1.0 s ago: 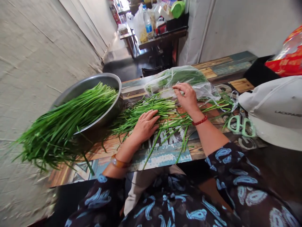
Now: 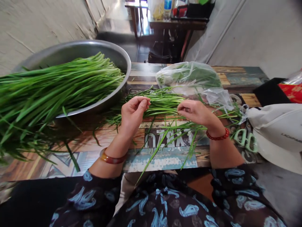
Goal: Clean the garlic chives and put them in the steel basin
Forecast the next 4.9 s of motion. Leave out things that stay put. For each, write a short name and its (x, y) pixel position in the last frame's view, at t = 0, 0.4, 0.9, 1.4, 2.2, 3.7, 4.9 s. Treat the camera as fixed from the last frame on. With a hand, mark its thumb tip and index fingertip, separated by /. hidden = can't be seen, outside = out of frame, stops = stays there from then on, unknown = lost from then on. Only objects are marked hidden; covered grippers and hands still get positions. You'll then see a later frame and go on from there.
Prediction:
small bunch of garlic chives: (149, 104) (160, 113) (142, 98) (131, 97) (158, 112) stops
loose chive leaf scraps: (177, 129) (177, 129) (177, 129) (189, 128) (205, 120) stops
left hand: (147, 99)/(150, 102) (165, 115)/(165, 115) (145, 98)/(147, 105) (135, 93)/(139, 100) (160, 115)/(158, 121) (161, 114)/(160, 118) (159, 112)/(158, 118)
right hand: (179, 113)/(178, 115) (169, 110)/(168, 113) (194, 131)/(191, 133) (160, 142)/(154, 134) (177, 109)/(174, 110) (164, 111)/(162, 112) (177, 101)/(175, 104)

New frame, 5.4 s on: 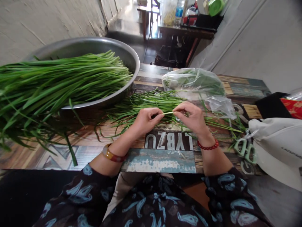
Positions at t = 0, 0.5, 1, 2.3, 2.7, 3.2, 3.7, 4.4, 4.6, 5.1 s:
small bunch of garlic chives: (161, 114) (150, 104) (151, 104) (157, 112) (159, 117) (141, 102) (153, 116) (147, 104) (148, 104) (157, 112)
left hand: (164, 114)/(163, 119) (155, 102)/(154, 109) (156, 103)/(155, 109) (161, 114)/(158, 120) (164, 120)/(161, 123) (145, 99)/(148, 104) (156, 116)/(156, 118) (152, 104)/(153, 108) (155, 104)/(158, 106) (164, 116)/(161, 121)
right hand: (175, 111)/(175, 112) (180, 108)/(177, 115) (181, 110)/(180, 112) (178, 106)/(174, 109) (164, 116)/(165, 120) (183, 103)/(180, 109) (180, 107)/(174, 103) (179, 111)/(177, 111) (178, 109)/(179, 107) (170, 116)/(170, 112)

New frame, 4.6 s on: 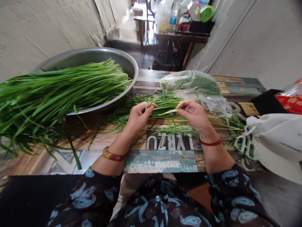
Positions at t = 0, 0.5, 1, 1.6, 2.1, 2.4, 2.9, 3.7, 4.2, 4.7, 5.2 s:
small bunch of garlic chives: (147, 107) (156, 114) (155, 114) (151, 111) (144, 107) (143, 106) (154, 120) (156, 119) (155, 117) (156, 118) (155, 116)
left hand: (154, 106)/(157, 108) (164, 118)/(160, 122) (162, 117)/(159, 121) (157, 110)/(155, 117) (151, 104)/(153, 108) (150, 103)/(152, 107) (167, 118)/(163, 127) (163, 119)/(161, 123) (162, 117)/(159, 122) (165, 119)/(161, 125) (161, 117)/(156, 123)
right hand: (176, 111)/(177, 109) (169, 117)/(169, 114) (183, 102)/(182, 107) (178, 107)/(177, 110) (201, 95)/(198, 97) (213, 92)/(206, 98) (170, 113)/(170, 113) (167, 116)/(166, 118) (175, 106)/(175, 110) (170, 114)/(168, 118) (183, 102)/(181, 107)

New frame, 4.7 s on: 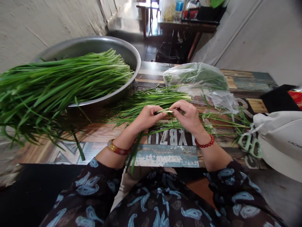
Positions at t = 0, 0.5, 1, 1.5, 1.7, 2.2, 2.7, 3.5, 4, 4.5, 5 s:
small bunch of garlic chives: (158, 112) (157, 110) (155, 111) (155, 111) (155, 111) (156, 116) (156, 110) (156, 111) (155, 110) (157, 114) (144, 107)
left hand: (168, 114)/(163, 120) (163, 112)/(158, 118) (166, 111)/(160, 118) (166, 110)/(161, 118) (166, 110)/(158, 118) (170, 116)/(161, 123) (165, 110)/(163, 117) (167, 112)/(163, 120) (164, 111)/(161, 119) (170, 116)/(161, 121) (158, 100)/(156, 102)
right hand: (172, 109)/(171, 112) (187, 96)/(184, 102) (173, 108)/(173, 111) (172, 108)/(173, 113) (171, 111)/(170, 113) (174, 113)/(172, 116) (186, 99)/(185, 102) (169, 109)/(170, 111) (182, 104)/(183, 106) (173, 108)/(174, 113) (191, 102)/(189, 110)

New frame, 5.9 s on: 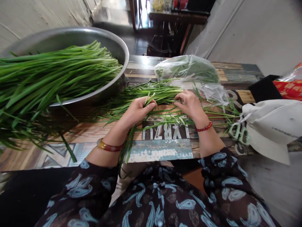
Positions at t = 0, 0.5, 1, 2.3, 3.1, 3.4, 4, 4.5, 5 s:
small bunch of garlic chives: (143, 106) (142, 105) (147, 107) (148, 109) (150, 109) (150, 109) (150, 109) (138, 103) (138, 103)
left hand: (157, 105)/(155, 108) (155, 102)/(157, 102) (158, 108)/(155, 113) (157, 109)/(150, 114) (157, 109)/(151, 115) (156, 109)/(150, 115) (158, 110)/(154, 114) (147, 94)/(148, 101) (146, 92)/(147, 101)
right hand: (176, 102)/(175, 102) (172, 99)/(171, 101) (174, 95)/(173, 94) (165, 105)/(166, 107) (165, 106)/(166, 106) (173, 95)/(173, 100) (165, 104)/(166, 108) (172, 102)/(170, 106) (178, 100)/(175, 102)

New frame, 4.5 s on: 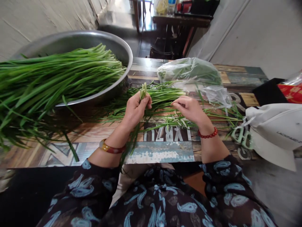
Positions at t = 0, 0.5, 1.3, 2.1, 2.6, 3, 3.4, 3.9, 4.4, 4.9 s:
small bunch of garlic chives: (141, 104) (140, 104) (144, 105) (145, 107) (149, 108) (148, 109) (148, 108) (149, 109) (150, 110) (151, 111)
left hand: (149, 96)/(151, 102) (149, 94)/(150, 102) (156, 102)/(157, 104) (159, 106)/(155, 110) (162, 110)/(157, 114) (161, 110)/(157, 114) (161, 110)/(156, 114) (161, 110)/(154, 117) (162, 112)/(156, 116) (159, 111)/(153, 116)
right hand: (174, 104)/(172, 108) (180, 102)/(177, 104) (173, 100)/(172, 105) (172, 99)/(172, 101) (166, 103)/(166, 104) (172, 96)/(169, 100) (173, 97)/(172, 103) (168, 102)/(169, 107) (166, 107)/(168, 106) (177, 94)/(176, 100)

